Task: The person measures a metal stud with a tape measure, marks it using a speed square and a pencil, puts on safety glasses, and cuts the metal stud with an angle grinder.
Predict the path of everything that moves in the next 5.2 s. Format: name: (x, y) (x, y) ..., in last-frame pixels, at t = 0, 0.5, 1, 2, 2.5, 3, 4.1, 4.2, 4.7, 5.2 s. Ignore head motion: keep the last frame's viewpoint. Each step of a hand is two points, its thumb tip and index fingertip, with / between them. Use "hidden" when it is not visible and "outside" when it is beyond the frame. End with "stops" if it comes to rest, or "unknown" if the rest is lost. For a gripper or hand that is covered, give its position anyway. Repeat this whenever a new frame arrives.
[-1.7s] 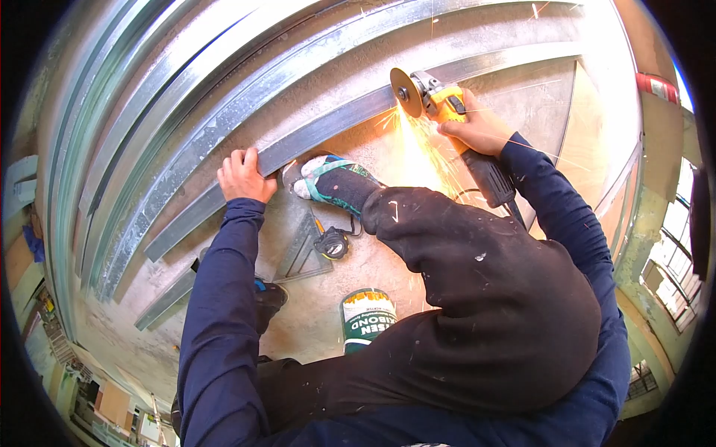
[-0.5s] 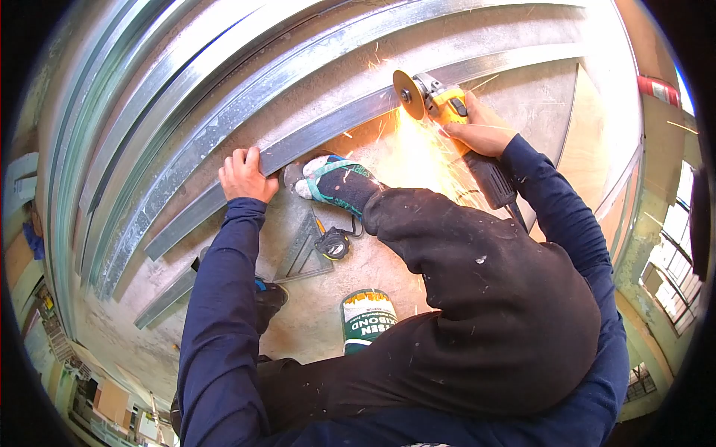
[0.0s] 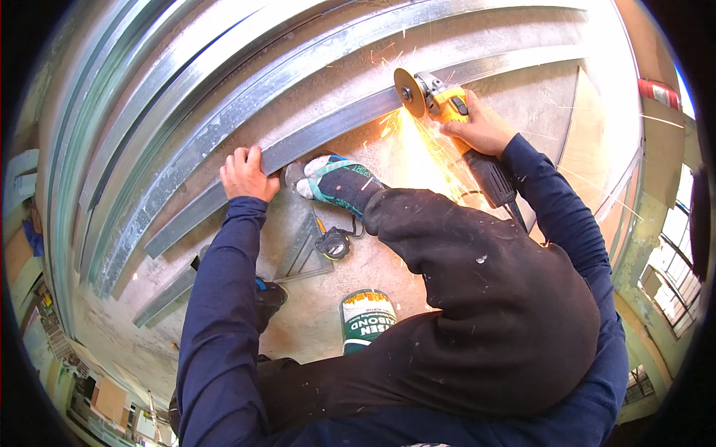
yellow angle grinder: (451, 106) (452, 98) (468, 114) (464, 132) (461, 124) (459, 122) (457, 119) (458, 120) (459, 120) (456, 115)
long galvanized metal stud: (319, 131) (316, 132) (324, 125) (337, 123) (337, 124) (334, 124) (329, 126) stops
left hand: (270, 169)/(258, 151) (271, 171)/(258, 149) (272, 171)/(257, 139) (280, 159)/(263, 144) (281, 162)/(263, 144) (280, 162)/(262, 143) (285, 159)/(262, 143) (287, 159)/(262, 143) (292, 159)/(261, 143) (293, 160)/(261, 144)
right hand: (445, 127)/(460, 99) (442, 117)/(456, 88) (457, 132)/(468, 102) (456, 151)/(471, 117) (452, 146)/(470, 116) (452, 143)/(468, 113) (451, 140)/(466, 115) (452, 141)/(467, 115) (453, 141)/(466, 114) (451, 136)/(468, 108)

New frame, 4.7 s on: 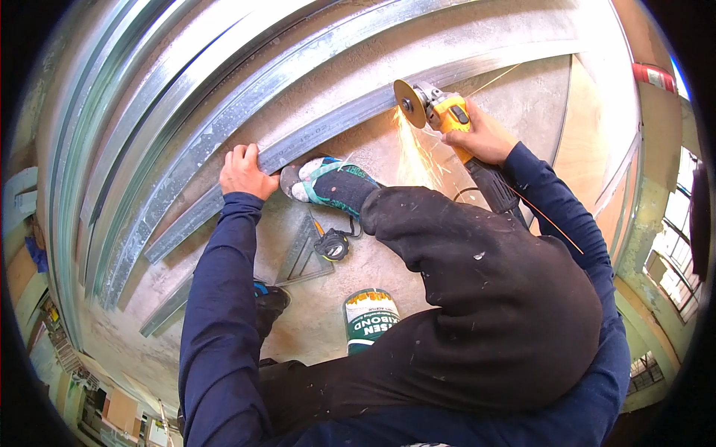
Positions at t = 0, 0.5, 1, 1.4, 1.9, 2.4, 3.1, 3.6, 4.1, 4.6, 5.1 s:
yellow angle grinder: (451, 115) (448, 110) (448, 110) (449, 113) (447, 105) (447, 105) (446, 104) (445, 102) (446, 105) (447, 112) (448, 123)
right hand: (446, 137)/(457, 108) (443, 132)/(460, 102) (442, 133)/(460, 104) (443, 136)/(459, 106) (441, 126)/(455, 99) (440, 127)/(455, 98) (439, 124)/(454, 97) (438, 125)/(454, 94) (438, 127)/(453, 98) (440, 134)/(454, 103) (443, 145)/(458, 114)

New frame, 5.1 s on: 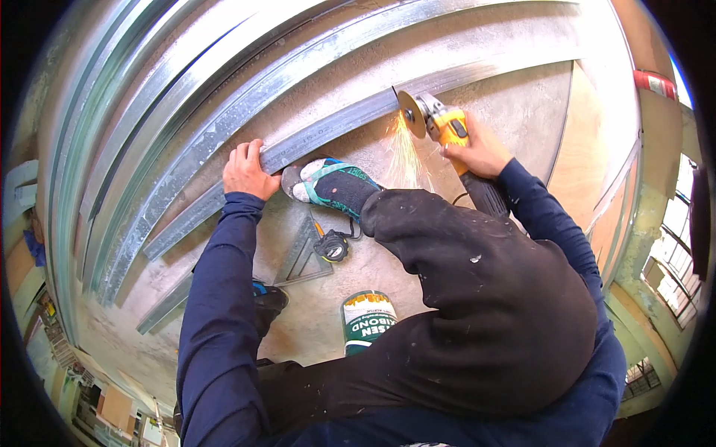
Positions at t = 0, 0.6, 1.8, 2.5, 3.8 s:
yellow angle grinder: (450, 127) (453, 129) (448, 146) (490, 160) (487, 179)
long galvanized metal stud: (319, 132) (294, 146) (286, 144) (257, 156) (188, 70)
left hand: (287, 163)/(261, 146) (274, 174)/(251, 165) (265, 179)/(244, 149) (239, 186)/(218, 163) (151, 109)/(128, 78)
right hand: (444, 149)/(459, 119) (444, 150)/(459, 113) (441, 159)/(446, 131) (498, 158)/(477, 160) (476, 198)/(492, 196)

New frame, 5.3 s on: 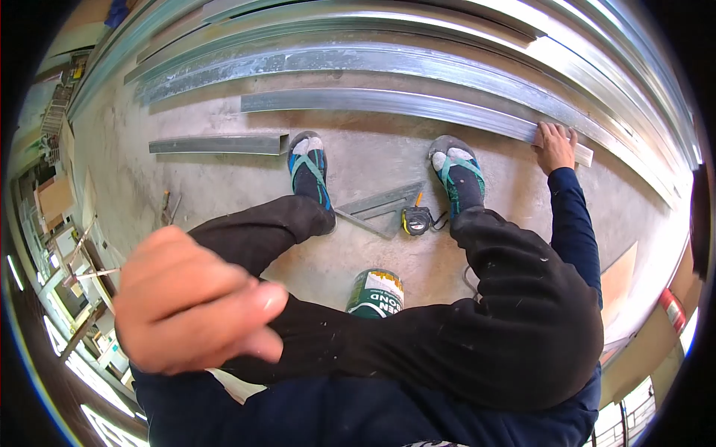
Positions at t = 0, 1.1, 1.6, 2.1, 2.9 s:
shorter galvanized metal stud piece: (425, 106) (367, 106) stops
clear safety glasses: hidden hidden outside (152, 382) (185, 423)
left hand: (281, 330)/(277, 273) outside outside (156, 386)/(140, 384) (285, 439)/(271, 431)
right hand: (539, 149)/(540, 123) (523, 303)/(528, 253) (457, 154)/(463, 135) (439, 174)/(444, 156) (418, 203)/(425, 197)

